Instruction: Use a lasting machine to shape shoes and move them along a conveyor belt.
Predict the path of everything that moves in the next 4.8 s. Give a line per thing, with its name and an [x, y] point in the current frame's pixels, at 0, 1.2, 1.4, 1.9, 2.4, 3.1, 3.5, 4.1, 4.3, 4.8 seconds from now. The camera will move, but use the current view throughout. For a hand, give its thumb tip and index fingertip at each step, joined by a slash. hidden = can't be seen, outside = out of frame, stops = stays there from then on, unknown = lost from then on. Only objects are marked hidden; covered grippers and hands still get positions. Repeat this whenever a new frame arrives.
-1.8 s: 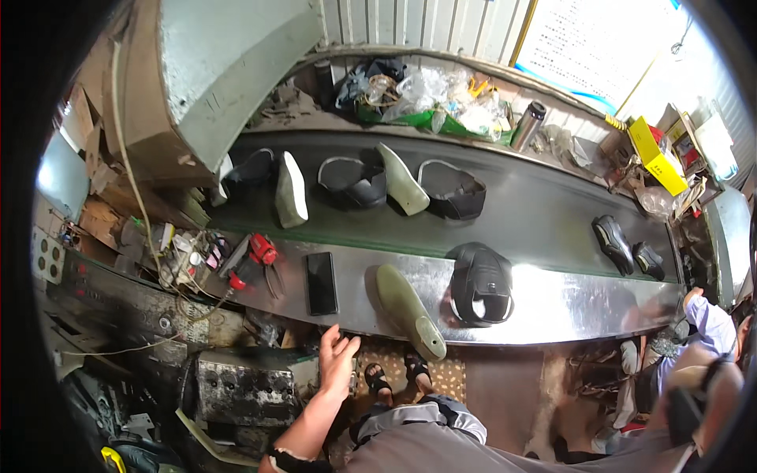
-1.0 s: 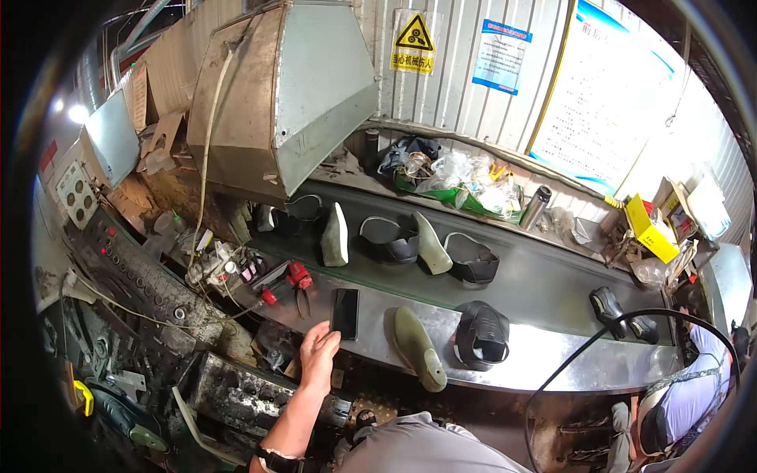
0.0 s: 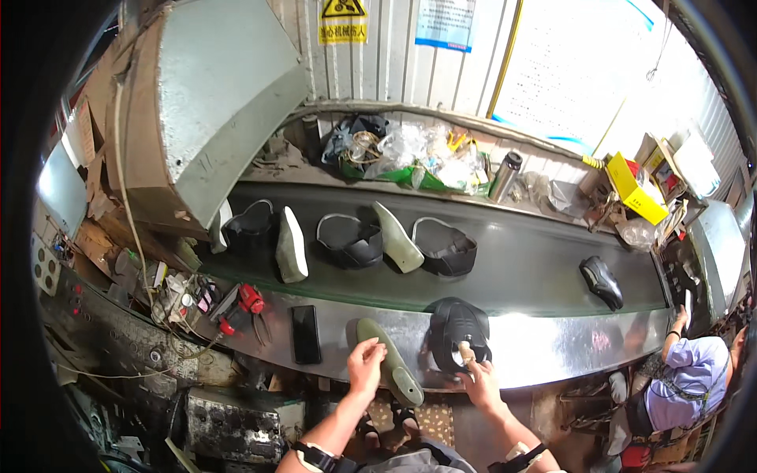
green shoe last: [389, 361] [414, 394] [407, 403] outside outside outside outside stops
black leather shoe upper: [458, 335] [385, 371] [375, 380] [262, 470] outside outside stops
left hand: [382, 348]/[376, 340] [374, 339]/[351, 338] [355, 344]/[340, 347] [212, 435]/[210, 439] outside outside outside outside outside outside
right hand: [459, 375]/[468, 365] [413, 416]/[421, 383] [414, 417]/[419, 384] [266, 454]/[259, 439] outside/[172, 470] [164, 472]/[166, 455] [165, 469]/[166, 455] [164, 472]/[162, 449] [165, 470]/[160, 453] [167, 467]/[165, 451]

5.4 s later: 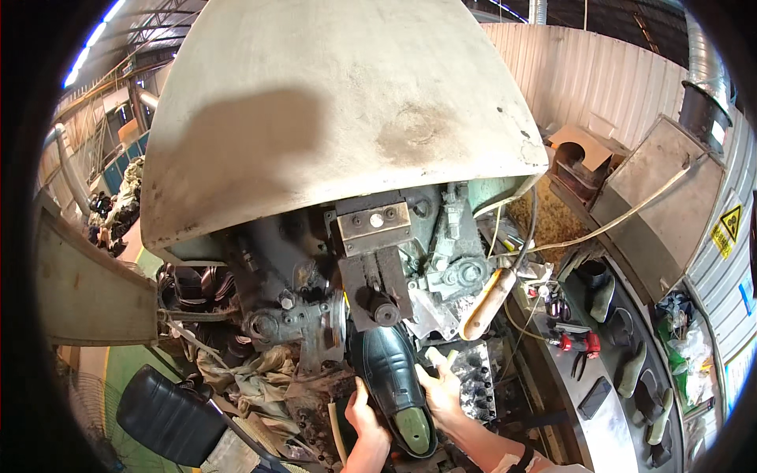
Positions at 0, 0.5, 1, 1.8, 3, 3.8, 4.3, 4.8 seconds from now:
green shoe last: [660, 419] [660, 419] [660, 419] [660, 419] [660, 419] [660, 419] [660, 419] [684, 430]
left hand: [354, 378]/[371, 375] [353, 373]/[368, 370] [353, 372]/[364, 374] [385, 432]/[373, 422] [291, 449]/[284, 431] [558, 442]/[555, 436] [559, 450]/[561, 440] [549, 456]/[545, 449]
right hand: [416, 367]/[430, 351] [413, 363]/[425, 350] [410, 360]/[423, 348] [416, 422]/[431, 393] outside unknown

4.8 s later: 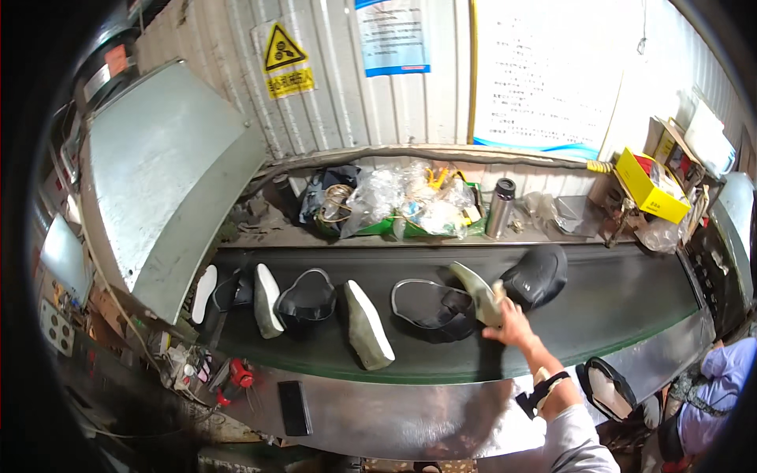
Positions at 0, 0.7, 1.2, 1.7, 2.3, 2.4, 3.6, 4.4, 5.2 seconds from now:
green shoe last: [479, 296] [447, 433] [378, 439] [355, 410] outside outside hidden outside outside
black leather shoe upper: [533, 278] [510, 428] [476, 419] [392, 453] [388, 450] [389, 452] hidden hidden outside
left hand: outside [433, 441]/[445, 437] [395, 448]/[358, 424] [358, 411]/[372, 414] [370, 412]/[352, 408] [371, 412]/[352, 408] unknown
right hand: [492, 331]/[500, 297] outside/[479, 440] [501, 447]/[509, 432] outside outside/[421, 458] outside/[421, 456] unknown

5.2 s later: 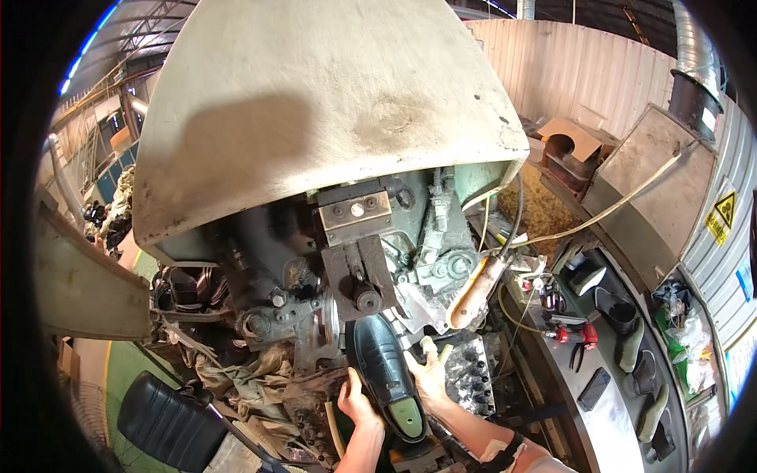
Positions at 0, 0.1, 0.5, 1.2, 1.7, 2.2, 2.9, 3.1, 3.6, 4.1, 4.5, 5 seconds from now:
black leather shoe upper: hidden hidden hidden outside [586, 446] hidden hidden hidden hidden hidden hidden hidden
green shoe last: [653, 414] [653, 414] [653, 414] [653, 414] [653, 414] [653, 414] [671, 421] [670, 422] [620, 451] [612, 439] [624, 412] [605, 471]
black leather shoe upper: [662, 440] [662, 440] [662, 440] [662, 440] [662, 440] [662, 440] [689, 423] [681, 430] [653, 453] [641, 461] [621, 446] [611, 442]
left hand: [349, 369]/[361, 374] [347, 369]/[359, 371] [407, 429]/[407, 419] [246, 447]/[264, 434] [533, 404]/[526, 398] [556, 442]/[548, 440] [558, 449]/[554, 445] [581, 448]/[573, 448] [606, 459]/[598, 448] [603, 453]/[588, 429] [611, 419]/[604, 423] [601, 418]/[590, 411]
right hand: [406, 353]/[431, 338] [406, 353]/[432, 339] [410, 367]/[434, 348] outside outside/[596, 448] unknown

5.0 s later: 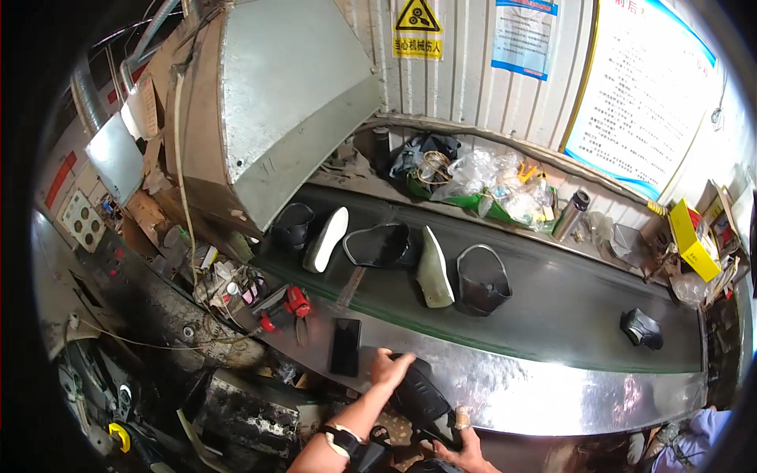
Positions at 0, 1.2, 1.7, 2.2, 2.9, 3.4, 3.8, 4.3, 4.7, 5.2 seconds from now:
green shoe last: hidden [125, 461] hidden hidden hidden hidden hidden hidden outside [614, 346]
black leather shoe upper: hidden hidden hidden hidden hidden hidden outside hidden outside [625, 342]
green shoe last: [446, 428] outside outside outside outside outside stops
black leather shoe upper: [419, 396] outside [140, 466] [137, 459] [141, 457] [134, 452] stops
left hand: [408, 358]/[393, 355] [153, 431]/[139, 444] outside [166, 465]/[170, 461] [173, 465]/[177, 457] outside outside unknown
right hand: [437, 445]/[457, 416] [205, 462]/[205, 439] [165, 449]/[170, 432] [167, 439]/[170, 428] [172, 433]/[181, 411] [209, 407]/[225, 388] [192, 460]/[184, 444] outside outside/[334, 467] [580, 343]/[581, 347]

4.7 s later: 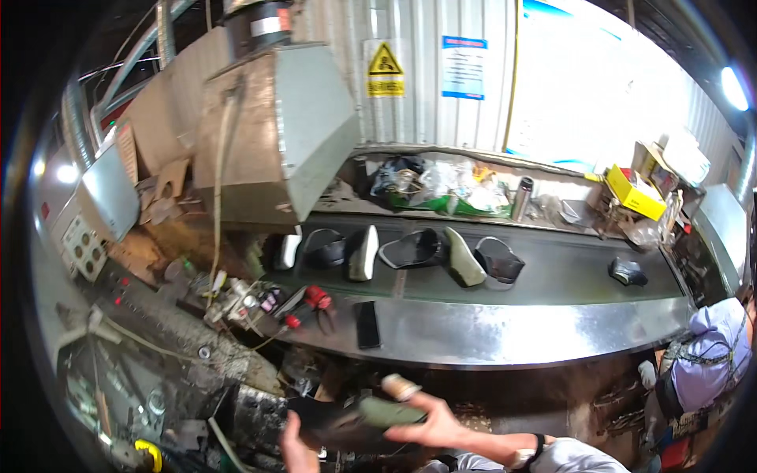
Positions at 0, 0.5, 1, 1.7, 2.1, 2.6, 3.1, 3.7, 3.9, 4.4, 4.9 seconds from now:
green shoe last: [388, 413] [580, 273] [580, 273] [580, 273] [580, 273] [580, 273] [580, 273] hidden hidden hidden hidden
black leather shoe upper: [335, 425] [586, 265] [586, 265] [586, 265] [586, 265] [586, 265] [586, 265] [586, 265] hidden hidden hidden
green shoe last: outside outside outside outside outside outside outside outside outside [175, 465] hidden
black leather shoe upper: [164, 464] [164, 464] [164, 464] [164, 464] [164, 464] [164, 464] [164, 464] [164, 464] [164, 464] [150, 448] hidden
green shoe last: [464, 258] [464, 258] [466, 261] [459, 333] [438, 353] [418, 323] [469, 385] [463, 398] [441, 400] outside outside
black leather shoe upper: [499, 260] [499, 260] [491, 238] [495, 315] [528, 334] [448, 357] [437, 358] [426, 375] [406, 376] [252, 459] [206, 470]
left hand: [291, 416]/[306, 412] [368, 394]/[366, 394] [369, 402]/[367, 403] [461, 340]/[463, 341] [458, 353]/[419, 346] [425, 318]/[428, 326] [417, 321]/[411, 333] [407, 336]/[398, 341] [369, 343]/[358, 347] [187, 448]/[164, 466] outside
right hand: [395, 437]/[391, 399] [556, 292]/[559, 298] [480, 269]/[490, 255] [480, 355]/[498, 336] [544, 350]/[545, 346] [473, 403]/[471, 395] [461, 390]/[470, 370] [455, 362]/[459, 354] [411, 361]/[408, 348] [262, 447]/[258, 427] [205, 461]/[202, 444]

